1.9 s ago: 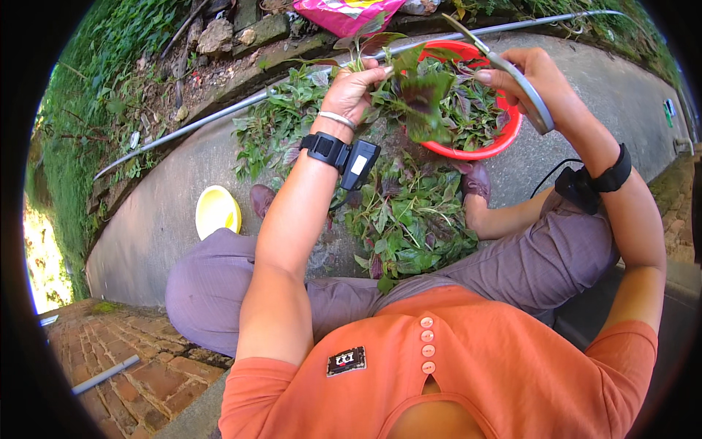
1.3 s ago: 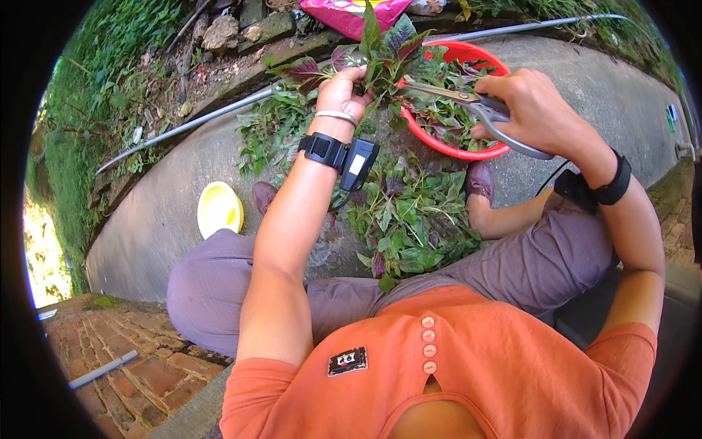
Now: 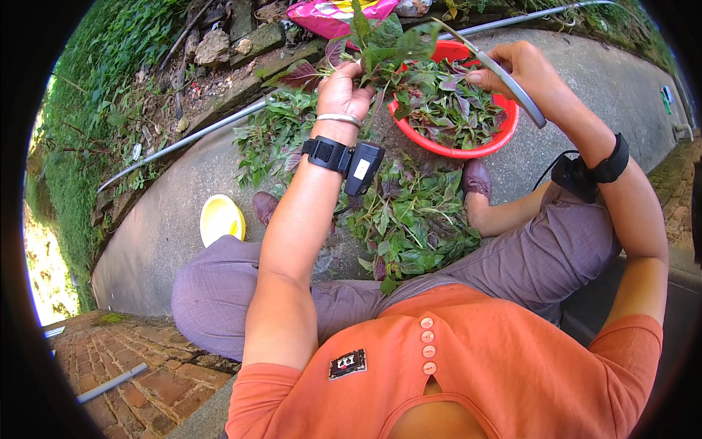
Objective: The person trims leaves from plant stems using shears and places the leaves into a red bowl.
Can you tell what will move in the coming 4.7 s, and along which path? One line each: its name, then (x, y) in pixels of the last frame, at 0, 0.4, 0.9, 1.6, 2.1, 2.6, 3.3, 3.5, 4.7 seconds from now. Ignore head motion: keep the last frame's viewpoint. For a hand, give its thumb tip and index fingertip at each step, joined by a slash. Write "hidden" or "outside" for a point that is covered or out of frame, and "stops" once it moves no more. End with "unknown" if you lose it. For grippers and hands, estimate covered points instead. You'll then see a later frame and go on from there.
grey-handled shears: (494, 68) (488, 70) (466, 93) (467, 96) (468, 92) (471, 93) (487, 104) (494, 122) (551, 72)
large leafy amaranth stem: (375, 55) (356, 50) (364, 51) (367, 51) (370, 50) (382, 50) (389, 63) (393, 67) (387, 132)
left hand: (359, 64)/(355, 58) (344, 58)/(349, 55) (350, 54)/(355, 49) (351, 52)/(356, 47) (362, 54)/(363, 47) (367, 52)/(370, 45) (370, 56)/(362, 51) (377, 55)/(365, 50) (373, 152)/(368, 111)
right hand: (469, 79)/(495, 81) (470, 85)/(489, 73) (485, 108)/(489, 87) (490, 111)/(495, 92) (490, 109)/(495, 90) (493, 107)/(494, 89) (500, 107)/(506, 95) (510, 123)/(512, 110) (516, 57)/(525, 53)

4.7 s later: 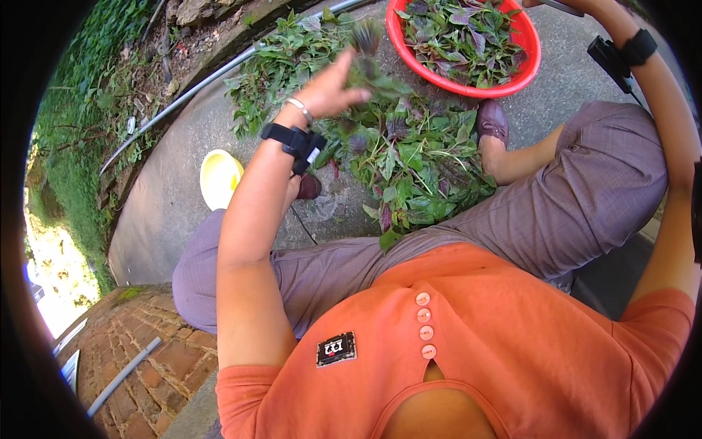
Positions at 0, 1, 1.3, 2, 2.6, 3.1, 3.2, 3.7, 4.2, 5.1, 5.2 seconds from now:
grey-handled shears: (557, 5) (508, 18) (506, 18) (473, 3) outside (375, 2) outside outside outside stops
bushy green and purple amaranth sprig: hidden hidden hidden (240, 109) (250, 114) (275, 110) (268, 100) (288, 92) (308, 74) (297, 62) (295, 58)
left hand: (360, 98)/(349, 55) (400, 118)/(391, 109) (296, 131)/(292, 131) (250, 111)/(242, 112) (270, 125)/(258, 112) (266, 123)/(264, 104) (259, 120)/(258, 103) (277, 96)/(283, 103) (295, 83)/(295, 83) (303, 80)/(310, 62) (305, 76)/(311, 59)
right hand: outside (509, 28)/(501, 8) (510, 27)/(500, 8) (475, 13)/outside outside outside outside outside (433, 14)/outside (443, 4)/outside (443, 4)/outside

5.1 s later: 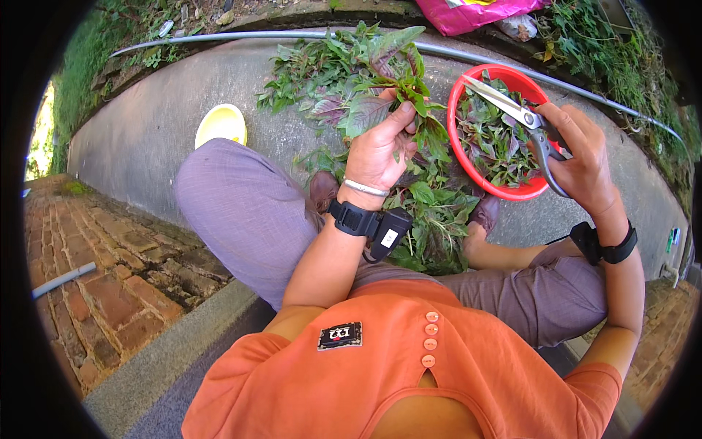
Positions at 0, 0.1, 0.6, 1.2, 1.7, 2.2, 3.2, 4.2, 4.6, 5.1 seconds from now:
grey-handled shears: (533, 126) (536, 125) (560, 122) (526, 98) (511, 104) (545, 121) (531, 141) (535, 175) (546, 176) (575, 181)
bushy green and purple amaranth sprig: (401, 88) (405, 85) (417, 86) (467, 86) (447, 81) (439, 72) (467, 78) (488, 114) (480, 117) (473, 131)
left hand: (398, 108)/(409, 95) (404, 109)/(414, 95) (426, 100)/(431, 90) (465, 106)/(463, 93) (448, 95)/(459, 84) (454, 95)/(457, 80) (471, 101)/(468, 83) (496, 122)/(498, 112) (491, 124)/(494, 117) (481, 119)/(492, 100)
right hand: (543, 143)/(544, 109) (544, 144)/(546, 110) (551, 141)/(561, 101) (514, 119)/(509, 93) (511, 128)/(504, 102) (561, 138)/(554, 107) (538, 159)/(538, 128) (535, 186)/(539, 174) (540, 198)/(545, 186) (566, 188)/(571, 173)

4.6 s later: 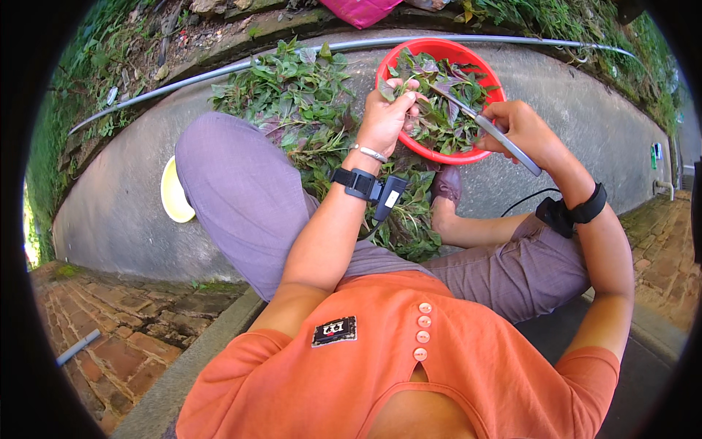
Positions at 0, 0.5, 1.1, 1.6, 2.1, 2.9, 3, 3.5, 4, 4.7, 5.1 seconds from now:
grey-handled shears: (485, 124) (516, 118) (501, 85) (479, 72) (475, 73) (484, 73) (486, 72) (489, 72) (514, 80) (457, 85) (479, 78)
bushy green and purple amaranth sprig: (401, 91) (394, 105) (416, 118) (402, 117) (397, 110) (385, 104) (379, 100) (371, 98) (292, 102) hidden hidden
dark-leaved amaranth stem: hidden hidden hidden hidden hidden hidden hidden hidden hidden (332, 144) (319, 113)
left hand: (413, 94)/(416, 86) (399, 91)/(403, 69) (423, 100)/(431, 79) (442, 111)/(431, 116) (451, 117)/(440, 112) (438, 111)/(436, 112) (431, 105)/(430, 108) (424, 99)/(424, 101) (346, 97)/(332, 93) (321, 151)/(316, 142) (295, 128)/(297, 119)
right hand: (484, 148)/(488, 135) (508, 129)/(510, 112) (474, 88)/(479, 98) (466, 97)/(454, 69) (455, 100)/(453, 75) (465, 97)/(458, 75) (469, 95)/(462, 74) (473, 97)/(464, 73) (482, 82)/(484, 59) (438, 99)/(429, 81) (450, 87)/(444, 71)

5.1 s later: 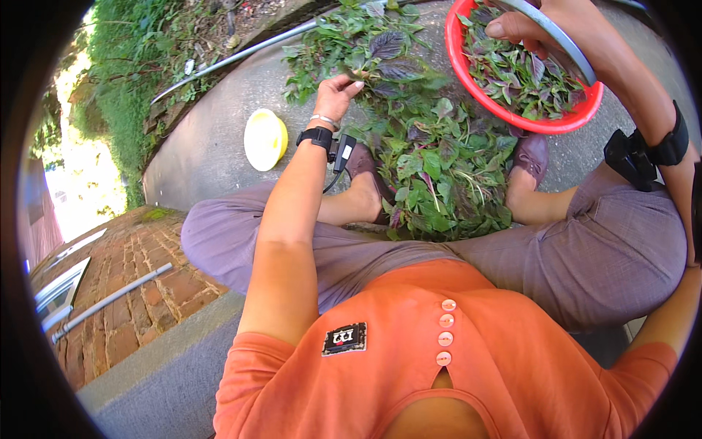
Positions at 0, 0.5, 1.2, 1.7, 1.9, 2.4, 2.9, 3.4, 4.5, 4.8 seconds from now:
grey-handled shears: (532, 20) (501, 17) (488, 22) (489, 26) (494, 38) (492, 34) (443, 35) (459, 84) (452, 45) (471, 47)
dark-leaved amaranth stem: (386, 68) (354, 59) (406, 103) hidden hidden hidden hidden hidden hidden hidden
purple-leaved amaranth sprig: hidden hidden hidden hidden hidden hidden (330, 60) (315, 62) (325, 40) (344, 15)
left hand: (362, 85)/(364, 76) (325, 67)/(334, 59) (382, 110)/(384, 88) (376, 84)/(373, 89) (364, 75)/(365, 75) (339, 71)/(332, 67) (334, 94)/(329, 78) (331, 105)/(329, 83) (343, 74)/(334, 58) (368, 52)/(357, 37)
right hand: (492, 33)/(487, 13) (474, 41)/(468, 20) (475, 56)/(467, 27) (489, 58)/(485, 35) (498, 70)/(499, 50) (495, 58)/(495, 43) (471, 48)/(450, 19) (511, 85)/(471, 59) (494, 58)/(461, 23) (486, 78)/(477, 41)

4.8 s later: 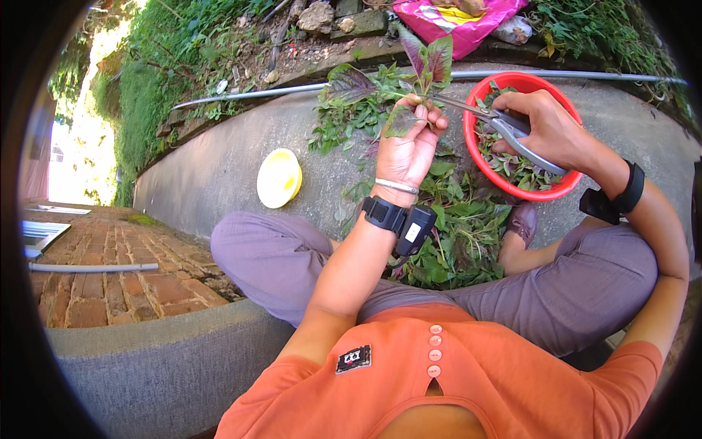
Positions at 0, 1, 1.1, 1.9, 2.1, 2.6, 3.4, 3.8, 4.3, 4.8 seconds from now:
grey-handled shears: (496, 121) (547, 107) (547, 107) (518, 120) (510, 135) (510, 127) (503, 113) (514, 116) (523, 119) (532, 131)
purple-leaved amaranth sprig: (408, 79) (472, 63) (471, 70) (455, 236) stops
small green amaranth sprig: hidden hidden hidden hidden hidden (387, 78) (443, 75) (463, 76) (472, 86) hidden
left hand: (423, 112)/(416, 99) (487, 88)/(485, 79) (484, 94)/(483, 86) (372, 119)/(373, 120) (375, 106)/(373, 106) (387, 84)/(391, 83) (438, 87)/(448, 88) (448, 79)/(459, 84) (463, 81)/(471, 88) (490, 97)/(492, 103)
right hand: (503, 144)/(500, 117) (543, 123)/(553, 111) (541, 122)/(551, 110) (516, 136)/(518, 117) (511, 148)/(514, 135) (506, 141)/(509, 126) (518, 128)/(513, 108) (524, 131)/(523, 114) (529, 132)/(531, 119) (531, 146)/(539, 136)

